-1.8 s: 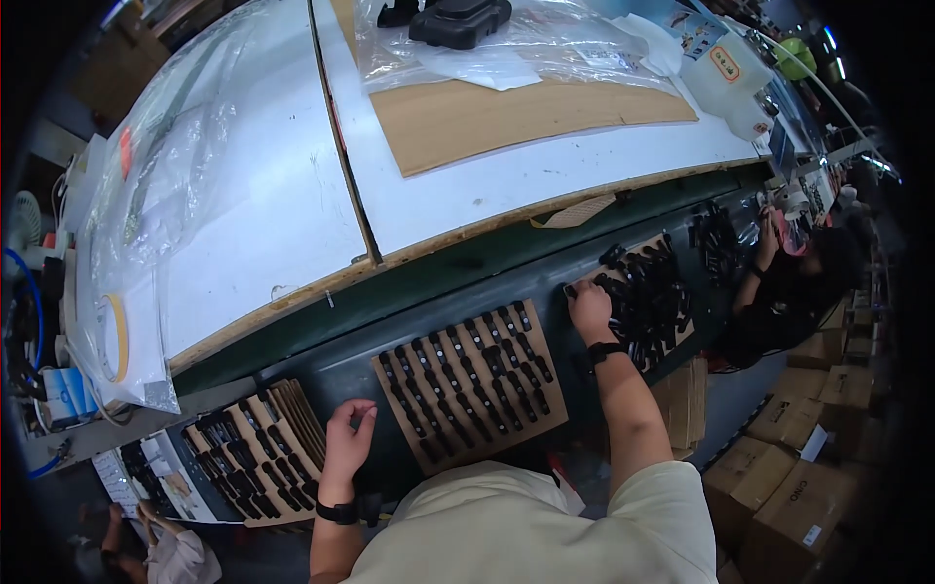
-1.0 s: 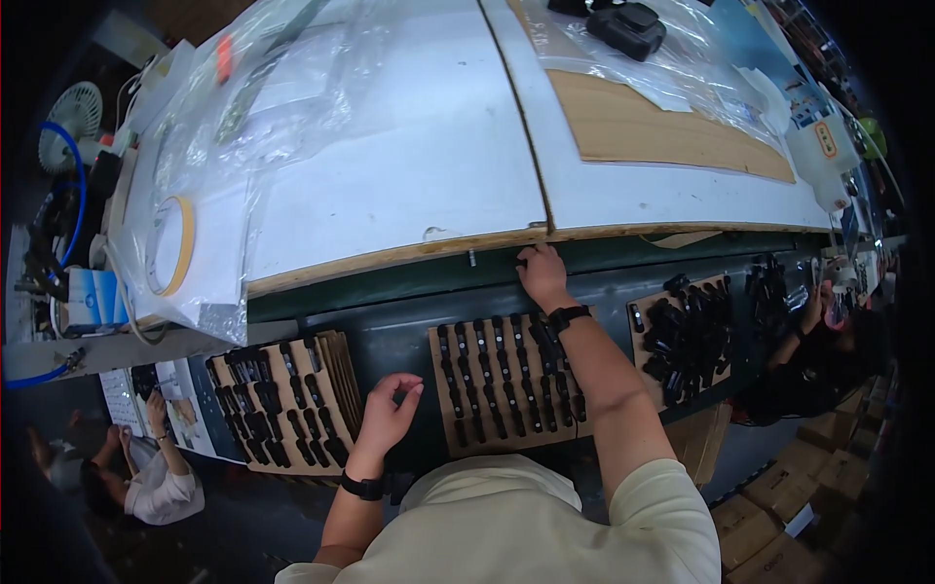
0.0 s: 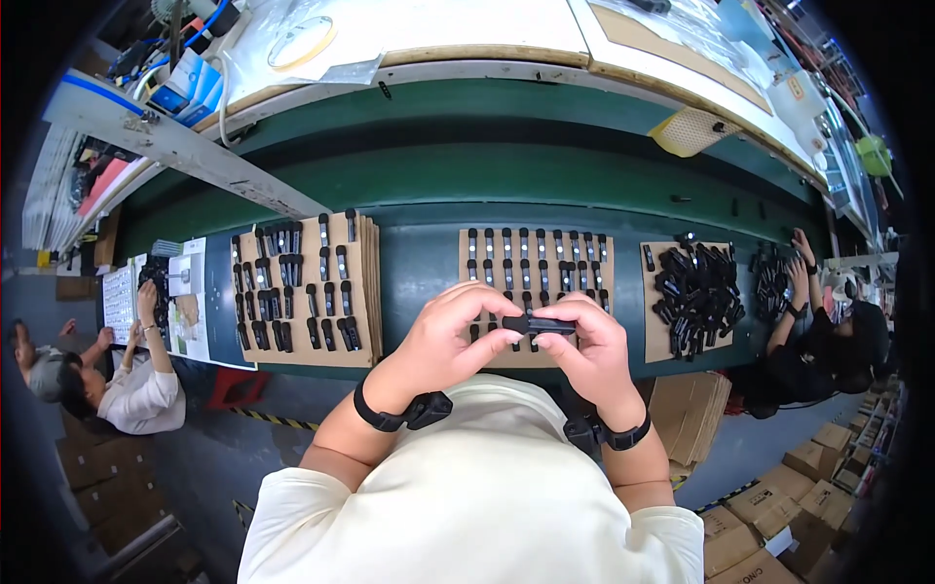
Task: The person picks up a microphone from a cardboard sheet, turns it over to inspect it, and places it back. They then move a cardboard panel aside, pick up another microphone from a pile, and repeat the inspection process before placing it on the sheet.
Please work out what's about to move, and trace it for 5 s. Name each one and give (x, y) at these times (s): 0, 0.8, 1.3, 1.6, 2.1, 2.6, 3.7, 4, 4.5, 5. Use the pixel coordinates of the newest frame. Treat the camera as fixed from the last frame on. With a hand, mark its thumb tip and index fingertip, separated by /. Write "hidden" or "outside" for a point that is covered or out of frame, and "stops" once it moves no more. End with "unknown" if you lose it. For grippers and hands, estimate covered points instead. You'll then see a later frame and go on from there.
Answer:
black clip-on microphone: (538, 324) (532, 374) (539, 346) (598, 328) (603, 332) stops
left hand: (513, 338)/(516, 311) (518, 371)/(531, 346) (516, 349)/(525, 319) (468, 310)/(471, 292) (451, 310)/(450, 299) (445, 310)/(446, 301) (433, 314)/(433, 305) (460, 316)/(461, 307) (531, 363)/(533, 356) (655, 368)/(665, 341)
right hand: (533, 343)/(537, 312) (547, 372)/(548, 349) (538, 356)/(543, 332) (587, 336)/(596, 330) (595, 338)/(605, 337) (592, 338)/(600, 334) (658, 188)/(689, 140) (716, 208)/(744, 190) (612, 400)/(614, 401) (648, 442)/(656, 435)

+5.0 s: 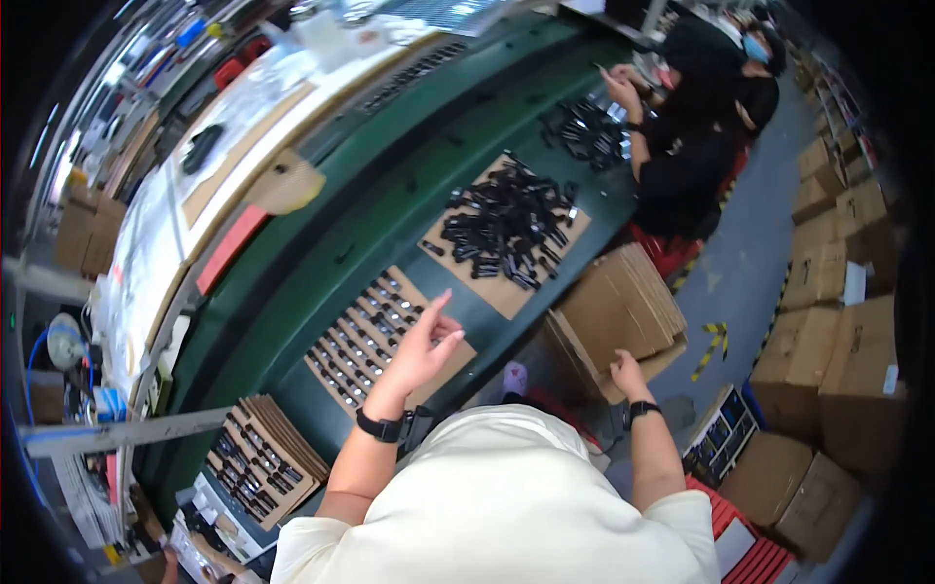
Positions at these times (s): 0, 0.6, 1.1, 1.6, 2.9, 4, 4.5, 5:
cardboard sheet marked 2: (602, 314) (605, 314) (606, 320) (623, 326) (392, 364) (392, 356) (372, 357) (372, 357)
black clip-on microphone: (345, 253) (345, 253) (345, 253) (345, 253) (345, 253) (345, 253) (345, 253) (280, 336)
black clip-on microphone: hidden (373, 218) (373, 218) (373, 218) (373, 218) (373, 218) (373, 218) (371, 246)
left hand: (458, 342)/(454, 313) (476, 384)/(473, 372) (488, 390)/(484, 380) (497, 382)/(494, 372) (352, 409)/(352, 411) (357, 397)/(347, 395) (311, 385)/(297, 382) (289, 353)/(277, 345)
right hand: (609, 364)/(614, 351) (628, 331)/(634, 316) (614, 338)/(618, 329) (660, 353)/(661, 346) (456, 315)/(456, 310) (456, 311)/(455, 297) (436, 273)/(433, 254) (357, 265)/(348, 259)

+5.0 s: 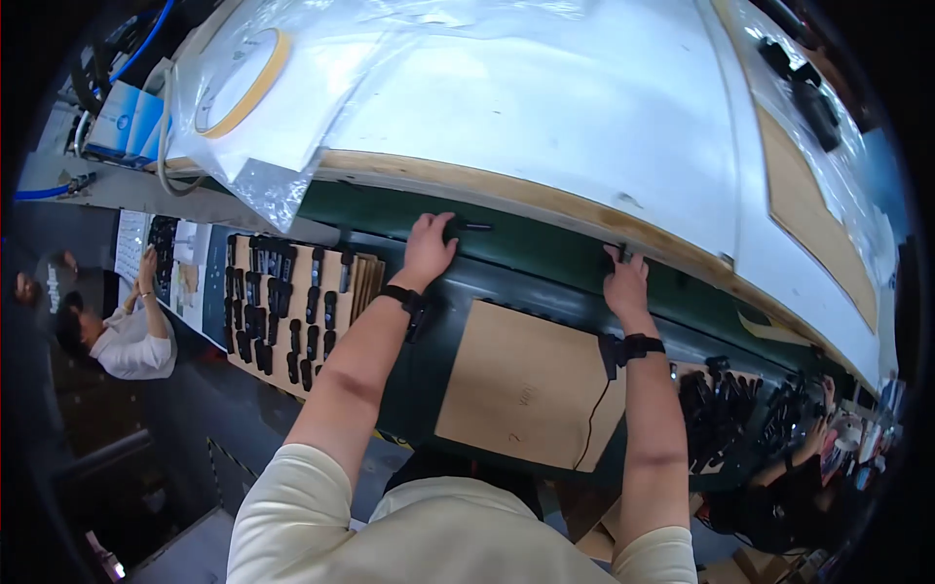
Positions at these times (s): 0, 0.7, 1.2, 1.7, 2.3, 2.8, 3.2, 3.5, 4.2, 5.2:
black clip-on microphone: (470, 226) (486, 247) (559, 467) (539, 534) (491, 466) (481, 318) (484, 308) (482, 310) (480, 318) (480, 318)
black clip-on microphone: (621, 254) (598, 296) (613, 483) (595, 556) (594, 519) (599, 445) (582, 425) (575, 424) (530, 460) (503, 437)
left hand: (451, 240)/(449, 218) (473, 258)/(469, 244) (534, 501)/(540, 478) (523, 561)/(534, 553) (477, 491)/(474, 466) (478, 313)/(479, 303) (484, 303)/(485, 289) (483, 302)/(480, 287) (512, 447)/(512, 432) (496, 415)/(500, 399)
right hand: (612, 276)/(611, 257) (592, 309)/(594, 292) (563, 499)/(581, 479) (543, 559)/(561, 559) (546, 516)/(558, 516) (573, 443)/(591, 438) (574, 432)/(588, 420) (571, 429)/(576, 415) (528, 451)/(538, 434) (516, 419)/(523, 396)

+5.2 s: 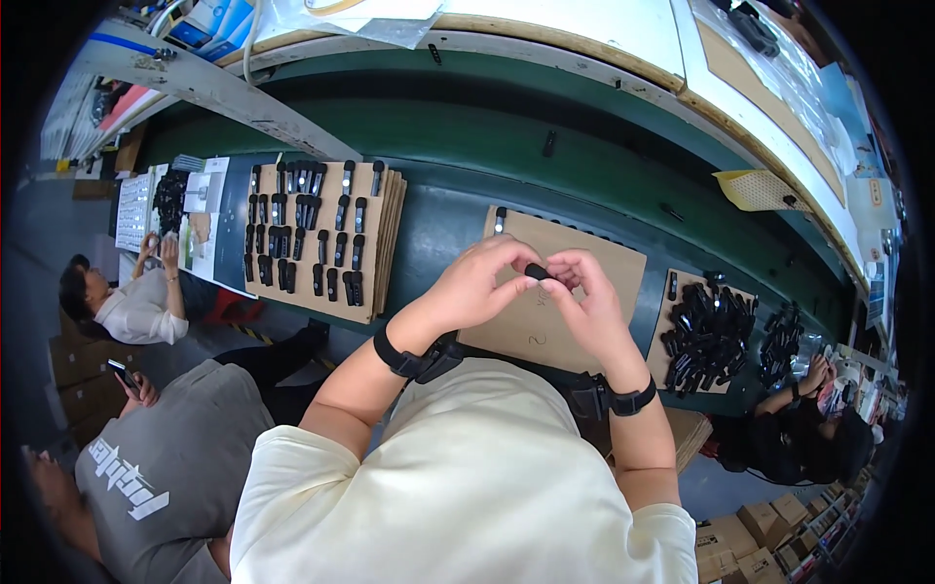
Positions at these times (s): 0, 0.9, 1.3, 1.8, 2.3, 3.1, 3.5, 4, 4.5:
black clip-on microphone: (545, 274) (520, 223) stops
black clip-on microphone: (549, 143) (549, 143) (554, 162) (560, 191) (567, 228) (572, 370) (552, 307) (535, 234) (533, 233)
black clip-on microphone: hidden (647, 163) (643, 184) (636, 218) (623, 268) (623, 400) (604, 356) (595, 316) (601, 300)
left hand: (530, 279)/(532, 264) (486, 180)/(484, 175) (492, 157)/(489, 150) (498, 154)/(499, 142) (545, 239)/(550, 216) (556, 373)/(570, 350) (541, 303)/(543, 280) (533, 229)/(537, 218) (535, 227)/(537, 215)
right hand: (547, 282)/(552, 259) (529, 224)/(533, 215) (600, 184)/(611, 179) (653, 192)/(639, 180) (591, 264)/(602, 242) (573, 380)/(596, 359) (586, 342)/(597, 327) (598, 323)/(602, 307) (598, 309)/(601, 288)

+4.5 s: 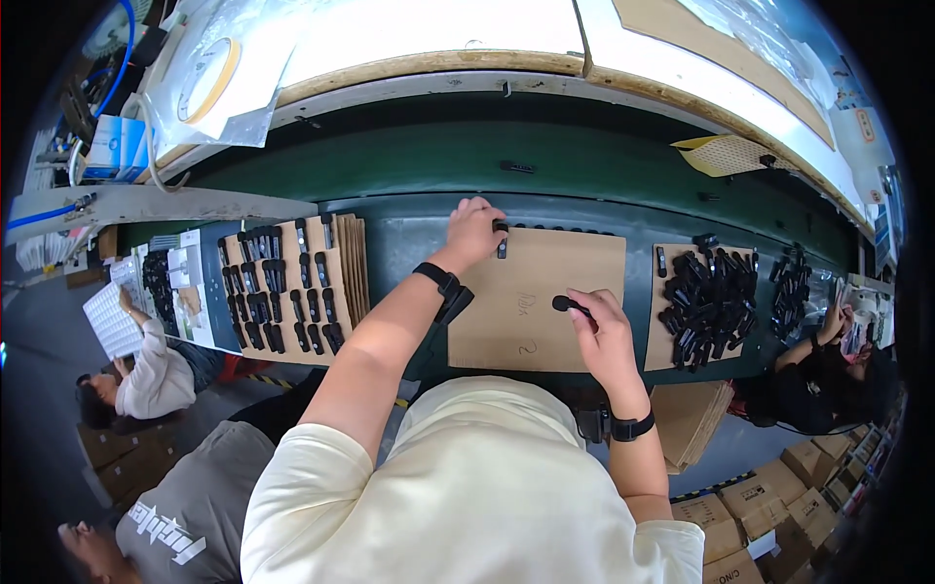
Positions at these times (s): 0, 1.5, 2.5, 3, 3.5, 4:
black clip-on microphone: (574, 308) (524, 351) (528, 242) stops
black clip-on microphone: (517, 166) (517, 166) (517, 166) (418, 168) (480, 234) (531, 329)
left hand: (502, 234)/(503, 221) (511, 350)/(514, 325) (423, 206)/(421, 198) (423, 176)/(424, 168) (497, 235)/(490, 221) (533, 330)/(527, 313)
right hand: (575, 316)/(573, 293) (538, 356)/(545, 332) (523, 251)/(541, 246) (564, 267)/(568, 256) (544, 270)/(545, 237) (551, 320)/(554, 299)

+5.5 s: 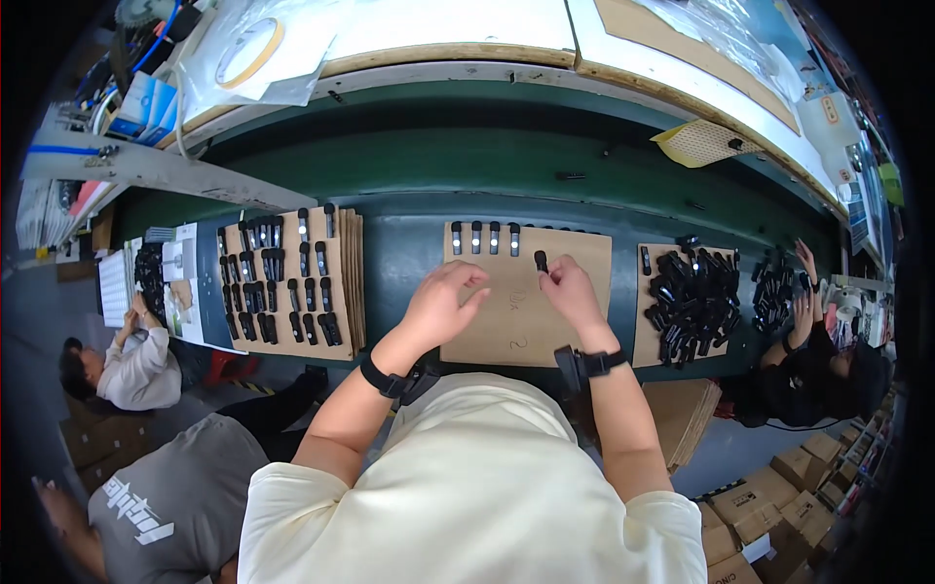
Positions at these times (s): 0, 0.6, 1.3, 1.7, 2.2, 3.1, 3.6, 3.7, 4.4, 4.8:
black clip-on microphone: (542, 264) (533, 240) stops
black clip-on microphone: (570, 175) (570, 175) (535, 171) (530, 173) (547, 300) (526, 330) (558, 253) (557, 249) stops
left hand: (481, 293)/(479, 279) (454, 267)/(452, 261) (519, 180)/(516, 173) (513, 184)/(508, 175) (513, 306)/(518, 286) (506, 326)/(510, 307) (428, 248)/(426, 240) (417, 243)/(415, 237) (454, 164)/(452, 163) (476, 143)/(474, 131)
right hand: (541, 277)/(549, 274) (530, 252)/(544, 250) (578, 294)/(582, 284) (578, 308)/(584, 296) (537, 310)/(546, 281) (532, 334)/(534, 312) (553, 261)/(561, 260) (552, 256)/(559, 256) (571, 274)/(580, 261) (588, 318)/(594, 302)

